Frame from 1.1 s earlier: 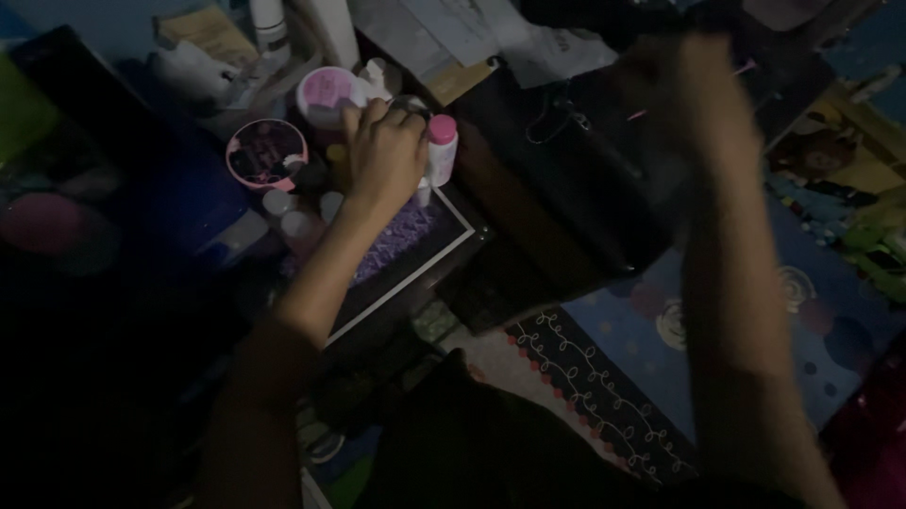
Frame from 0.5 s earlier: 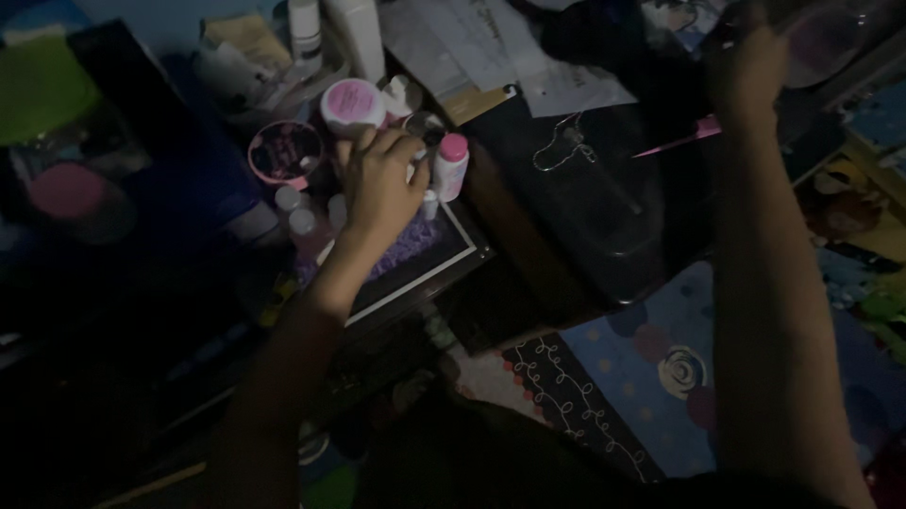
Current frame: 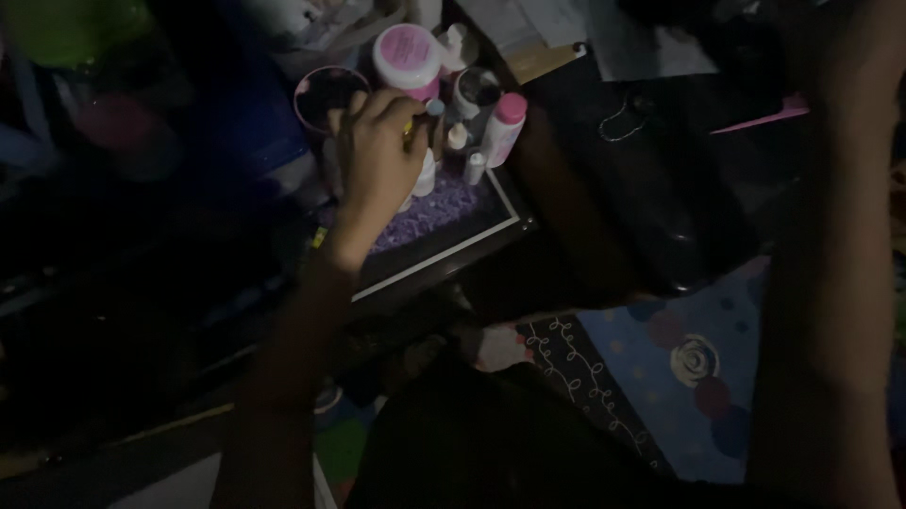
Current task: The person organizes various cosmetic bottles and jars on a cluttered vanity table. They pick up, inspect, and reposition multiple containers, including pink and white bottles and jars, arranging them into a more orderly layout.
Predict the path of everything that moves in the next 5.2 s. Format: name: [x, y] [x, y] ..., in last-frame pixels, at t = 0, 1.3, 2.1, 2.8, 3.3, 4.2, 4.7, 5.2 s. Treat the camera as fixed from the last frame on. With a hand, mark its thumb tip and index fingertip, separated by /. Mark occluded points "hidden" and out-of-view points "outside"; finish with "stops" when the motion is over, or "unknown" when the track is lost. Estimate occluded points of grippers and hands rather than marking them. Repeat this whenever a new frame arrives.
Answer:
thin silver chain necklace: [626, 119] [626, 119] [626, 119] [656, 93] [680, 72] [641, 44] [548, 105] [400, 194]
left hand: [426, 124]/[424, 111] [398, 159]/[390, 143] [469, 132]/[467, 117] [660, 101]/[657, 83] [659, 72]/[675, 67] [561, 30]/[568, 10] [521, 143]/[532, 121] [417, 231]/[431, 229]
right hand: [795, 13]/outside [441, 163]/[440, 142] [562, 141]/[556, 127] [725, 75]/[720, 57] [724, 73]/[722, 56] [707, 52]/[690, 61] [591, 76]/[579, 69] [383, 187]/[369, 175]

